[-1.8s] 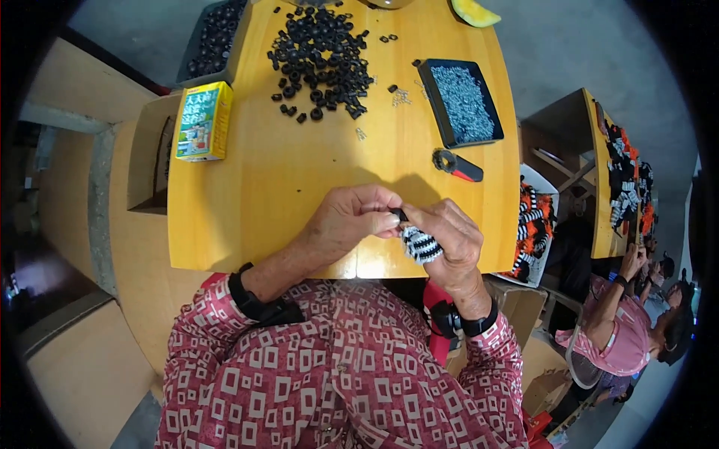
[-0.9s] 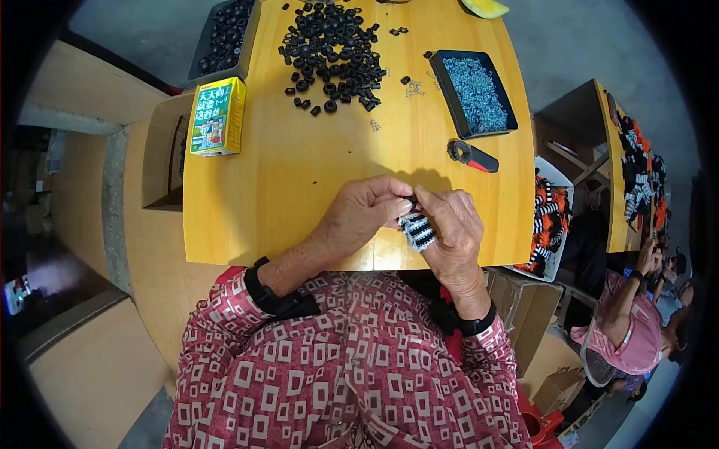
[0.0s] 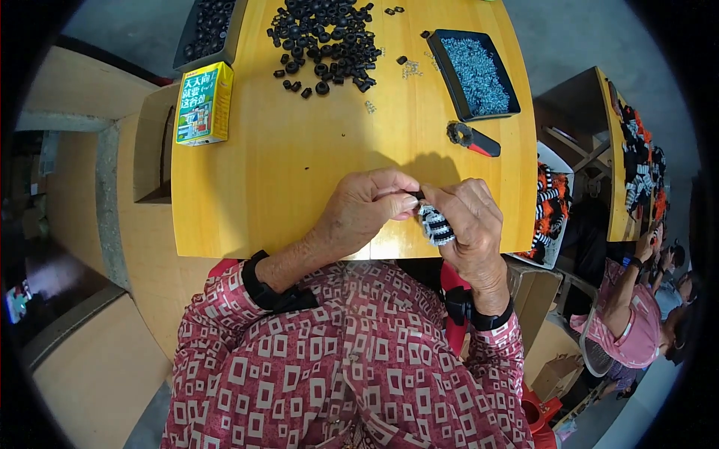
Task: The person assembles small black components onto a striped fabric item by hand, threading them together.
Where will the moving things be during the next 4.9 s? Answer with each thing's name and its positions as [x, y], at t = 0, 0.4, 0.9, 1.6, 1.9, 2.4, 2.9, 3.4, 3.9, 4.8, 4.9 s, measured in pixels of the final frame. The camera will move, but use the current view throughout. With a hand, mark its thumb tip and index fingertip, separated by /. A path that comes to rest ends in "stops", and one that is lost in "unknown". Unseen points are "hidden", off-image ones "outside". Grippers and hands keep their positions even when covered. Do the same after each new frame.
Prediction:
black-and-white striped knit piece: [436, 224] [423, 227] [430, 221] [436, 229] [426, 239] [428, 232] [429, 236] [423, 233] [442, 227] [396, 220] [393, 219]
small black plastic component: [417, 195] [416, 194] [407, 195] [420, 200] [418, 202] [416, 198] [416, 199] [415, 197] [415, 195] [409, 168] [407, 169]
left hand: [408, 202]/[419, 194] [408, 199]/[418, 193] [404, 197]/[414, 193] [410, 206]/[420, 197] [409, 206]/[417, 198] [410, 203]/[420, 196] [408, 202]/[418, 194] [407, 206]/[420, 202] [407, 198]/[419, 188] [406, 172]/[414, 164] [406, 171]/[414, 163]
right hand: [435, 216]/[426, 188] [424, 214]/[425, 185] [434, 214]/[426, 186] [430, 218]/[430, 193] [421, 220]/[426, 194] [428, 216]/[426, 190] [420, 220]/[425, 194] [419, 223]/[415, 194] [425, 215]/[431, 191] [404, 209]/[401, 168] [402, 212]/[394, 171]

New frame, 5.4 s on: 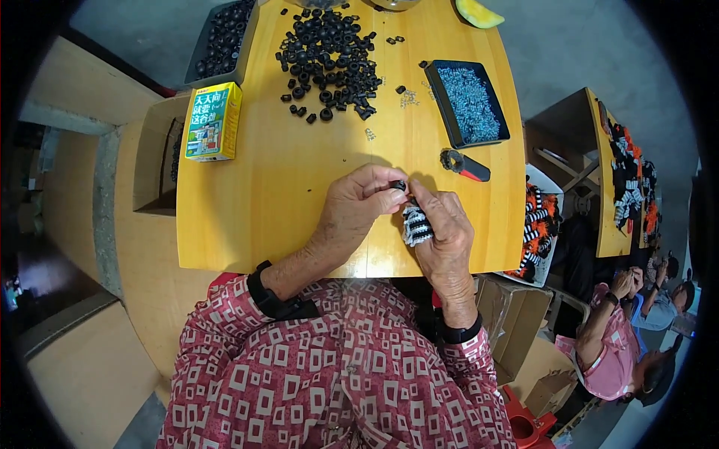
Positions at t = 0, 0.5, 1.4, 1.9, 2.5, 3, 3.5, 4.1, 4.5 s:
black-and-white striped knit piece: [417, 223] [413, 224] [420, 232] [431, 235] [440, 232] [444, 230] [437, 232] [418, 239] [413, 240]
small black plastic component: [398, 186] [398, 188] [396, 192] [398, 194] [408, 207] stops
left hand: [397, 193]/[403, 177] [398, 198]/[401, 179] [398, 204]/[402, 185] [399, 206]/[406, 186] [403, 211]/[414, 201] [403, 207]/[415, 201] [402, 211]/[413, 204] stops
right hand: [413, 218]/[416, 181] [410, 216]/[413, 184] [407, 217]/[413, 198] [416, 221]/[425, 200] [426, 222]/[427, 202] [433, 220]/[428, 197] [428, 225]/[419, 201] [407, 226]/[411, 198] [406, 227]/[409, 197]

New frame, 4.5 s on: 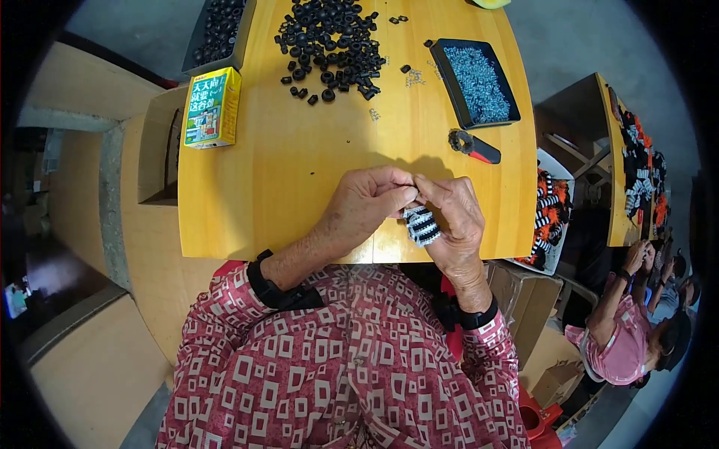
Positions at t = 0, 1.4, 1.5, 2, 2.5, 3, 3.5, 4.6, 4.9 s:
black-and-white striped knit piece: [421, 223] [420, 216] [418, 218] [416, 220] [413, 218] [413, 221] [413, 220] [407, 223] [414, 200]
left hand: [410, 194]/[421, 190] [407, 189]/[414, 192] [409, 197]/[416, 195] [408, 195]/[411, 199] [409, 196]/[410, 200] [409, 200]/[407, 205] [408, 202]/[404, 206] [420, 165]/[423, 144] [402, 175]/[403, 170]
right hand: [413, 211]/[417, 179] [424, 206]/[429, 175] [423, 207]/[428, 176] [422, 208]/[426, 181] [420, 207]/[430, 194] [420, 210]/[427, 198] [423, 209]/[428, 199] [394, 205]/[395, 183] [416, 189]/[429, 180]

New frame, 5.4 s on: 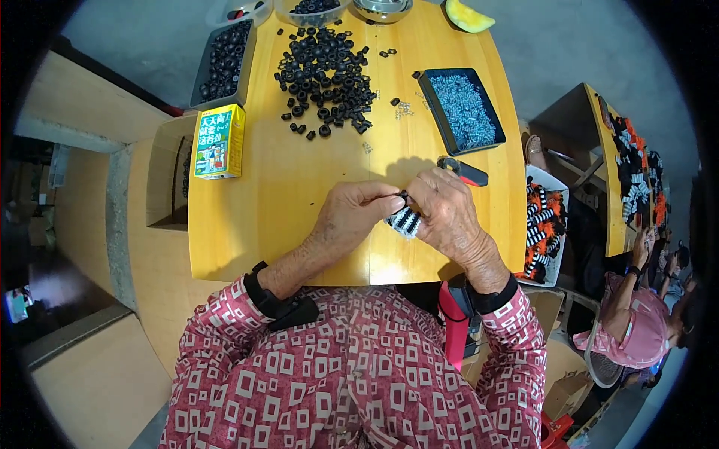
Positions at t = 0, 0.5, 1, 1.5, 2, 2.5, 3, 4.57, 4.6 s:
black-and-white striped knit piece: [406, 221] [404, 216] [376, 242] [449, 205] [436, 210] [437, 202] [404, 217] [357, 234] [354, 233]
small black plastic component: [403, 196] [419, 193] [435, 188] [452, 184] [436, 189] [439, 181] hidden hidden hidden
left hand: [397, 203]/[401, 199] [393, 176]/[399, 172] [403, 178]/[412, 174] [409, 174]/[420, 170] [414, 196]/[422, 177] [408, 185]/[416, 162] [397, 196]/[401, 162] unknown
right hand: [411, 210]/[417, 199] [399, 210]/[409, 198] [376, 231]/[385, 219] [440, 187]/[463, 189] [433, 191]/[456, 195] [426, 179]/[454, 188] [397, 194]/[417, 194] [363, 225]/[354, 197] [362, 225]/[354, 197]

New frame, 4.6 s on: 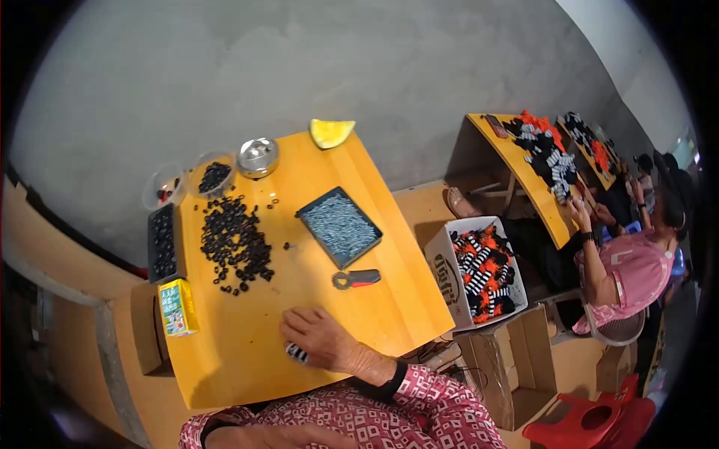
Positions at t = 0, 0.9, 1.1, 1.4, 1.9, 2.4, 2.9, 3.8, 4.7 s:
black-and-white striped knit piece: [297, 352] [301, 352] [304, 351] [308, 349] [294, 283] [290, 218] [293, 236] [309, 291] [311, 284]
left hand: outside [370, 435]/[396, 417] [318, 361]/[326, 340] [271, 339]/[274, 326] [264, 336]/[269, 326] [266, 339]/[271, 330] [265, 336]/[271, 326] [268, 320]/[250, 287] [276, 299]/[250, 265]
right hand: [301, 344]/[285, 326] [310, 350]/[288, 327] [306, 352]/[292, 327] [308, 344]/[292, 324] [292, 276]/[276, 259] [293, 213]/[283, 206] [289, 233]/[287, 226] [306, 283]/[299, 273] [307, 279]/[299, 268]

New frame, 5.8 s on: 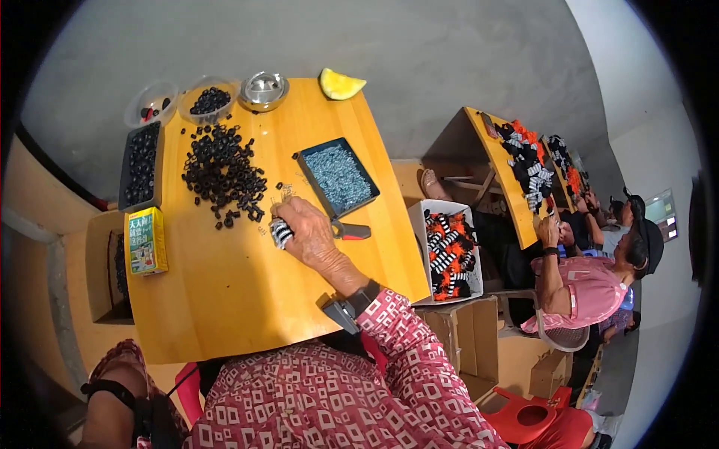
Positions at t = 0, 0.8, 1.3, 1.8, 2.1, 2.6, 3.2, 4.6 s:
black-and-white striped knit piece: [281, 232] [292, 232] [288, 228] [296, 229] [285, 232] [289, 230] [287, 228] [283, 239]

